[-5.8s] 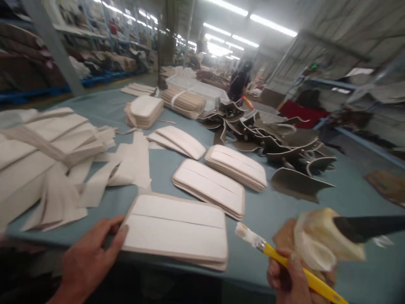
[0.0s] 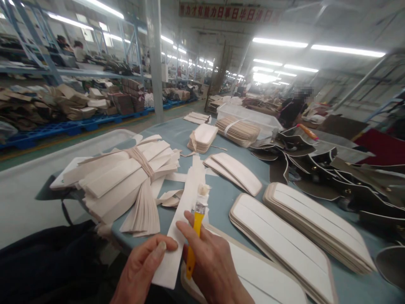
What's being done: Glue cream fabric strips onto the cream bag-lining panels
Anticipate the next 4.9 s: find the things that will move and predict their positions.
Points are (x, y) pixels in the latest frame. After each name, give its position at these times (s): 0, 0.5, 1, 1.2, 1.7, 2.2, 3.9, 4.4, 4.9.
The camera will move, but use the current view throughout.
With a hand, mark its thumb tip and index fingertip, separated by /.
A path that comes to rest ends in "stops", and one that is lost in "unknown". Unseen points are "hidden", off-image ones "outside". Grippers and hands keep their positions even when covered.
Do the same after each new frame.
yellow-handled glue brush: (197, 228) (213, 227) (207, 228) (197, 232) (202, 222) (189, 199) (295, 303) outside outside
cream fabric strip: (178, 226) (200, 223) (194, 226) (184, 251) (178, 231) (174, 227) (251, 284) (248, 280) (237, 289)
right hand: (190, 238)/(180, 229) (208, 242)/(196, 229) (202, 231)/(192, 231) (191, 234)/(185, 234) (199, 230)/(187, 221) (185, 209)/(175, 202) outside outside outside

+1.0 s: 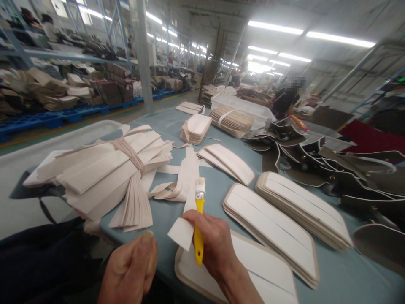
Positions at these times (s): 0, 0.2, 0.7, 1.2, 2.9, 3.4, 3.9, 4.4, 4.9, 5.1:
yellow-handled glue brush: (199, 220) (190, 224) (195, 214) (181, 191) (285, 286) (285, 302) outside (244, 296) (228, 266) (222, 259)
cream fabric strip: (187, 218) (176, 243) (170, 224) (166, 220) (243, 271) (241, 267) (230, 276) (214, 272) (226, 272) (226, 272)
left hand: (154, 234)/(153, 274) (176, 226)/(179, 250) (164, 211)/(165, 239) (168, 212)/(156, 232) unknown
right hand: (195, 222)/(184, 223) (183, 226)/(178, 226) (192, 222)/(180, 213) (177, 201)/(166, 195) (258, 291)/(253, 294) (268, 300)/(255, 290) (248, 294)/(244, 299) (222, 271)/(227, 280) (214, 249)/(220, 260) (210, 246)/(215, 255)

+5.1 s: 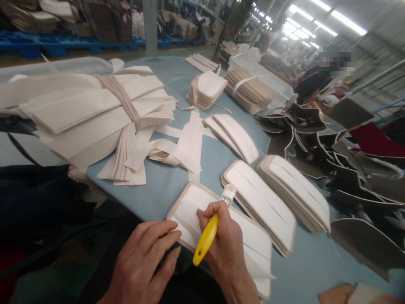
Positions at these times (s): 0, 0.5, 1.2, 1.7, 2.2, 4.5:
yellow-handled glue brush: (213, 225) (208, 220) (207, 218) (236, 236) (294, 271) (285, 262)
cream fabric strip: (215, 236) (216, 236) (221, 234) (217, 229) (228, 230) (224, 228)
left hand: (170, 244)/(181, 236) (173, 237)/(182, 231) (182, 206)/(187, 203) (186, 207)/(183, 205) (185, 204)/(179, 198) unknown
right hand: (203, 213)/(207, 221) (203, 211)/(201, 215) (201, 211)/(200, 212) (225, 223)/(230, 229) (278, 251)/(287, 261) (279, 248)/(276, 252)

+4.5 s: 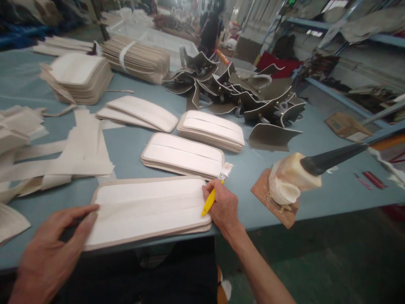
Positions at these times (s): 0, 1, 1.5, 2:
yellow-handled glue brush: (214, 193) (188, 223) (200, 222) (233, 209)
right hand: (206, 186)/(207, 191) (174, 235)/(176, 222) (182, 234)/(190, 218) (215, 205)/(222, 204)

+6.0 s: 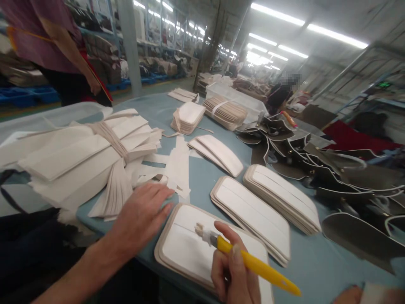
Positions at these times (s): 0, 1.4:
yellow-handled glue brush: (244, 256) (219, 235)
left hand: (170, 203)/(175, 195) (167, 259)/(169, 245)
right hand: (235, 241)/(215, 227) (215, 222)/(216, 232)

